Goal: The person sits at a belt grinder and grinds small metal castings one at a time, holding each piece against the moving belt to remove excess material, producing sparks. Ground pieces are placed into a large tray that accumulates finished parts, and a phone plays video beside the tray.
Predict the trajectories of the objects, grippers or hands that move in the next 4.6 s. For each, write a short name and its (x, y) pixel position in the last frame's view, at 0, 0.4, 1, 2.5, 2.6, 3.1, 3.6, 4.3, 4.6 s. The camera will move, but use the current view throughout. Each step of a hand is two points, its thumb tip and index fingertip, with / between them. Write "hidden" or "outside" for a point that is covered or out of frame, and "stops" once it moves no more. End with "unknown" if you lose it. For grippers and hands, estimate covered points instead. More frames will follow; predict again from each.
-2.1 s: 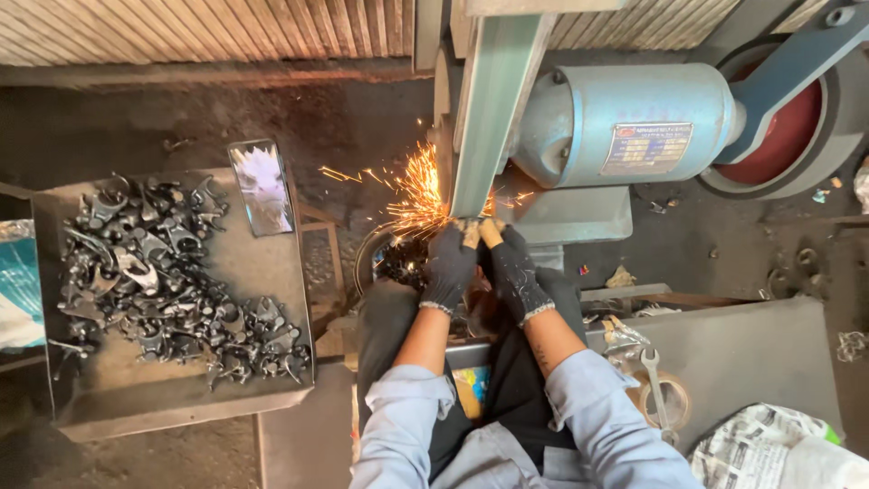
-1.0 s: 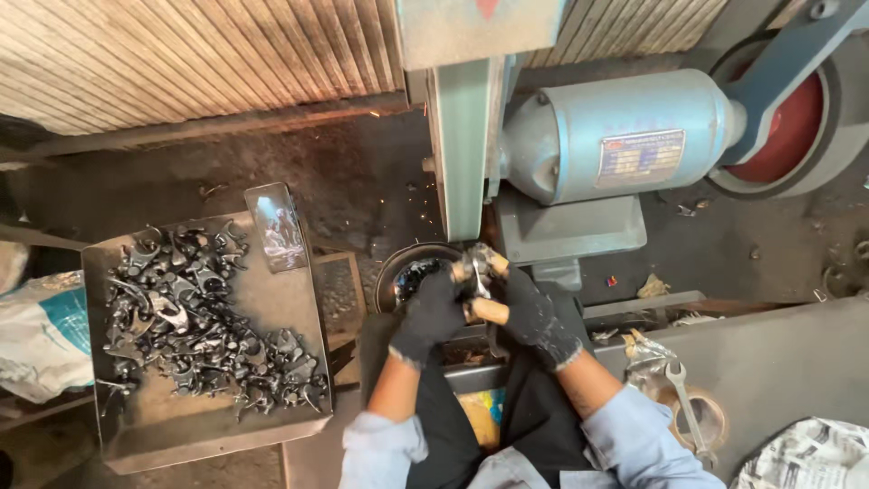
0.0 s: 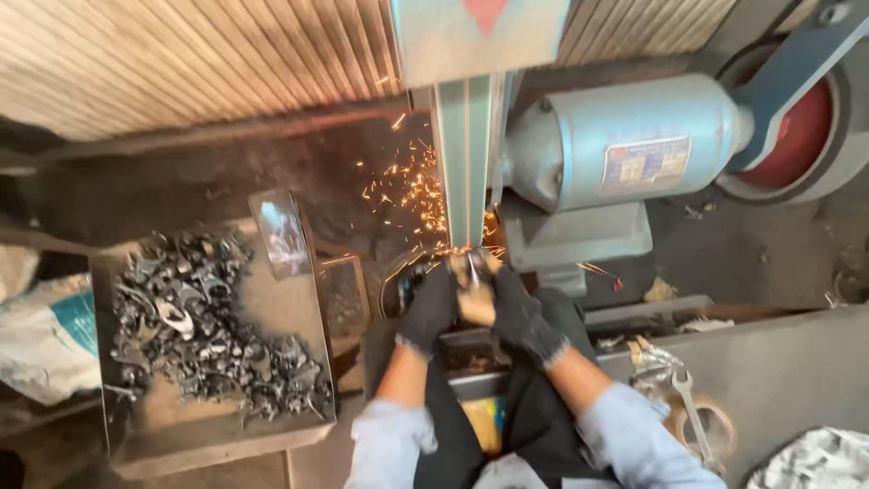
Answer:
small forked metal casting: (471, 269) (474, 259) (488, 243) hidden hidden hidden hidden hidden hidden
small forked metal casting: hidden hidden hidden (457, 304) (474, 307) (457, 251) (475, 247) stops
left hand: (465, 273)/(482, 273) (487, 268)/(494, 251) (499, 249)/(508, 254) (467, 323)/(437, 294) (475, 317)/(457, 297) (461, 252)/(450, 258) (481, 253)/(484, 247) (469, 273)/(462, 262) (474, 258)/(471, 254)
right hand: (487, 255)/(471, 261) (471, 262)/(463, 261) (506, 225)/(497, 230) (474, 299)/(466, 284) (483, 295)/(469, 292) (457, 249)/(450, 250) (488, 249)/(485, 248) (468, 261)/(460, 267) (476, 249)/(476, 248)

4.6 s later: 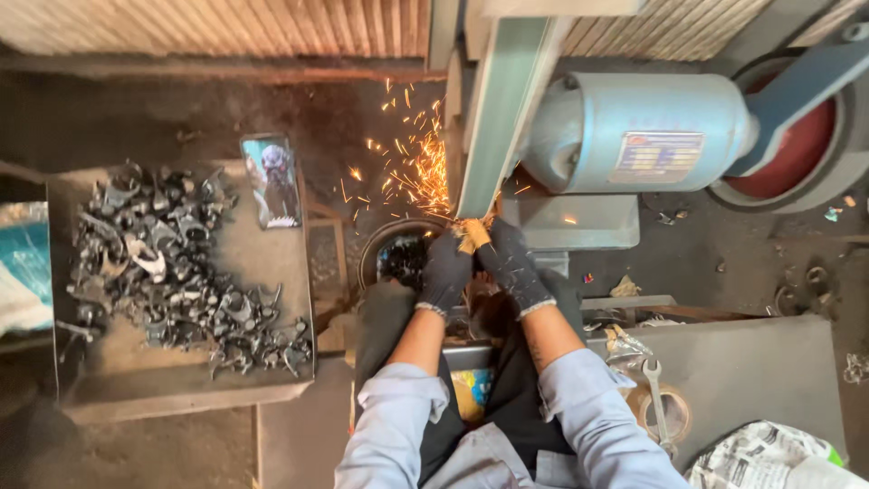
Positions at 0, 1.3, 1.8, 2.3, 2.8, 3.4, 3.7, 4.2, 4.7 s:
small forked metal casting: (466, 227) (487, 230) (476, 236) (484, 254) (489, 272) (486, 251) (478, 244) (483, 241) hidden
left hand: (467, 234)/(462, 231) (479, 241)/(474, 231) (460, 224)/(481, 228) (479, 285)/(482, 254) (494, 306)/(496, 285) (482, 282)/(491, 260) (487, 269)/(480, 239) (485, 246)/(491, 252) (367, 258)/(362, 237)
right hand: (472, 225)/(471, 225) (490, 239)/(481, 234) (475, 263)/(466, 235) (475, 280)/(483, 246) (493, 305)/(490, 273) (469, 275)/(465, 251) (469, 248)/(462, 242) (494, 232)/(478, 238) (495, 247)/(495, 230)

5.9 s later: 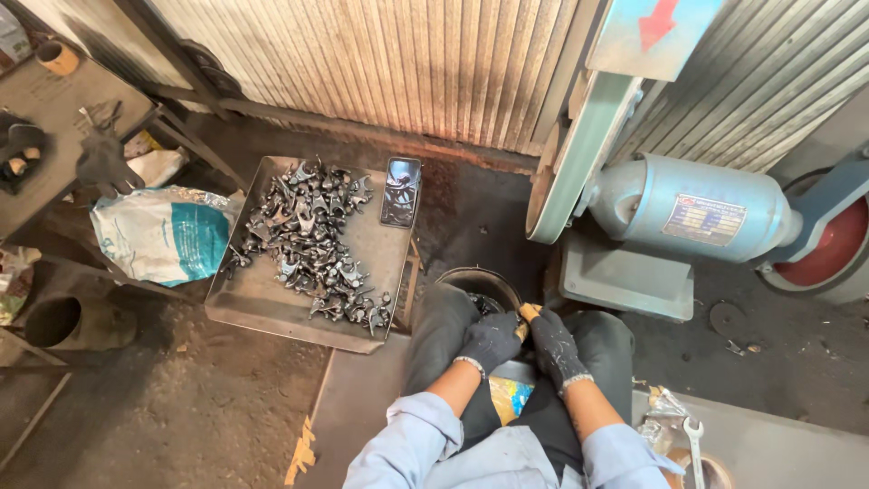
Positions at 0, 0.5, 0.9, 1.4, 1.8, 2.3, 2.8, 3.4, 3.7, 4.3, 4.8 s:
small forked metal casting: (523, 321) (520, 322) (517, 304) (518, 310) (518, 315) (525, 270) (544, 266) (545, 275) (541, 275) (543, 276) (554, 271)
left hand: (524, 326)/(517, 326) (523, 325)/(519, 320) (515, 309)/(507, 295) (410, 215)/(410, 213) (517, 321)/(506, 319) (523, 278)/(514, 276) (546, 273)/(541, 270) (540, 287)/(538, 282) (537, 280)/(534, 277) (538, 278)/(540, 272) (552, 272)/(551, 275)
right hand: (526, 309)/(523, 308) (521, 306)/(512, 313) (523, 301)/(512, 306) (485, 338)/(488, 338) (520, 311)/(509, 311) (537, 261)/(520, 261) (554, 265)/(549, 267) (545, 275)/(540, 272) (542, 271)/(539, 274) (550, 271)/(544, 269) (563, 272)/(554, 275)

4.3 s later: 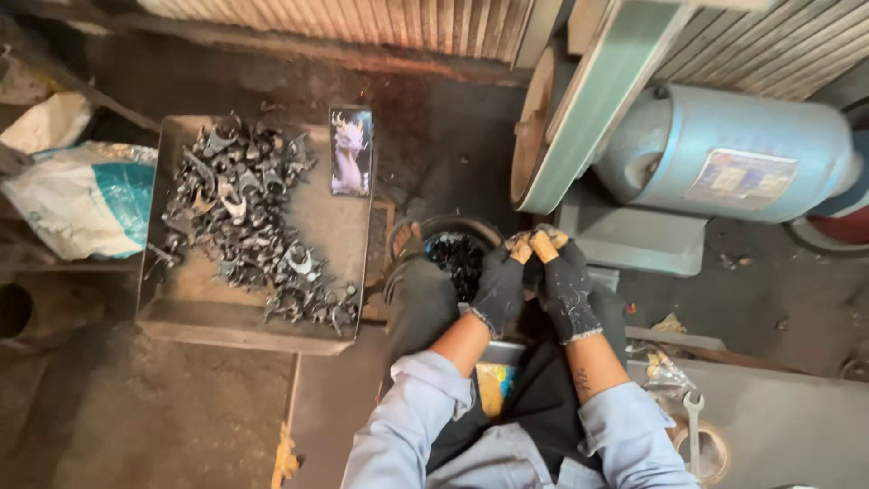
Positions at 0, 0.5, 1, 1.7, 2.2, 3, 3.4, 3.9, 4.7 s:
small forked metal casting: (532, 236) (545, 226) (532, 257) (528, 261) (525, 231) (526, 227) (551, 237) hidden hidden
left hand: (526, 239)/(529, 229) (542, 229)/(541, 229) (532, 272)/(539, 245) (528, 287)/(521, 241) (524, 239)/(539, 238) (520, 252)/(524, 238) (546, 243)/(553, 248) (330, 254)/(327, 236) (515, 291)/(514, 289)
right hand: (540, 232)/(533, 228) (555, 229)/(545, 231) (528, 284)/(522, 257) (524, 270)/(518, 264) (516, 262)/(518, 234) (523, 231)/(515, 229) (567, 229)/(552, 239) (533, 261)/(534, 249) (532, 289)/(516, 275)

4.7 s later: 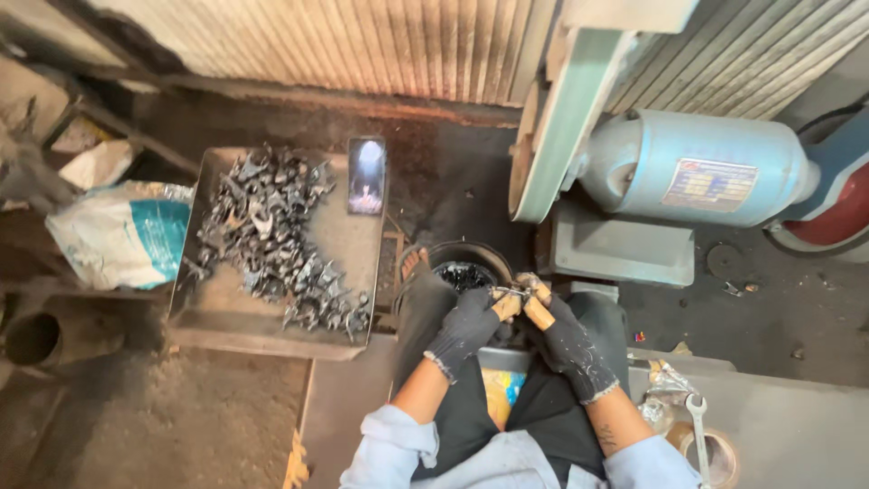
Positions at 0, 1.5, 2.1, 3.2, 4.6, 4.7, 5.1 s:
small forked metal casting: (517, 292) (527, 256) (523, 242) (532, 258) (536, 281) (534, 250) (527, 252)
left hand: (514, 299)/(513, 300) (524, 268)/(516, 258) (522, 252)/(509, 252) (530, 278)/(524, 262) (535, 298)/(544, 282) (528, 259)/(543, 257) (527, 263)/(536, 253)
right hand: (529, 296)/(515, 285) (527, 256)/(524, 251) (535, 233)/(519, 238) (533, 267)/(528, 263) (528, 306)/(529, 272) (523, 275)/(524, 252) (520, 267)/(520, 250)

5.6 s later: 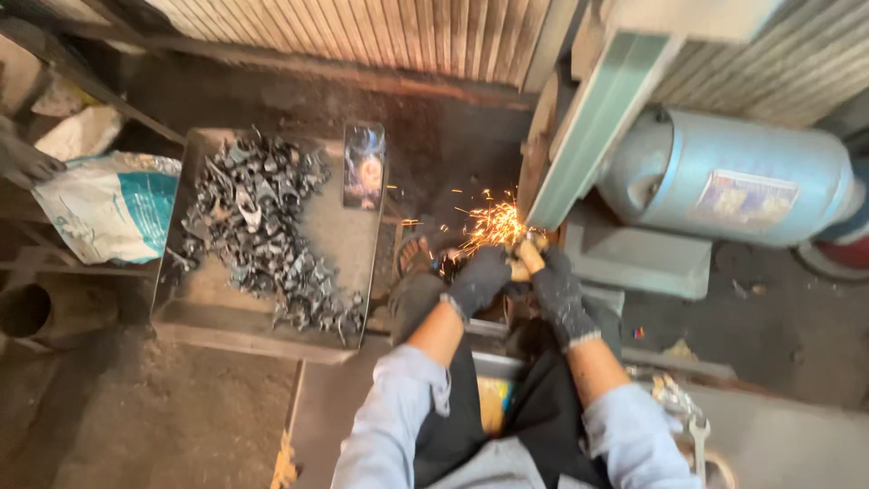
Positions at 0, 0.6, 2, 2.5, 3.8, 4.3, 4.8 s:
small forked metal casting: (527, 243) (552, 236) (338, 253) stops
small forked metal casting: hidden hidden (522, 291) (517, 246) (529, 241) (531, 247) (521, 239)
left hand: (530, 268)/(532, 257) (561, 251)/(565, 252) (515, 301)/(516, 301) (523, 248)/(517, 246) (523, 252)/(520, 248) (529, 257)/(525, 247) (519, 241)/(522, 241)
right hand: (526, 243)/(516, 243) (568, 231)/(557, 234) (530, 299)/(514, 292) (529, 241)/(517, 243) (532, 241)/(531, 250) (544, 250)/(530, 244) (533, 238)/(523, 242)

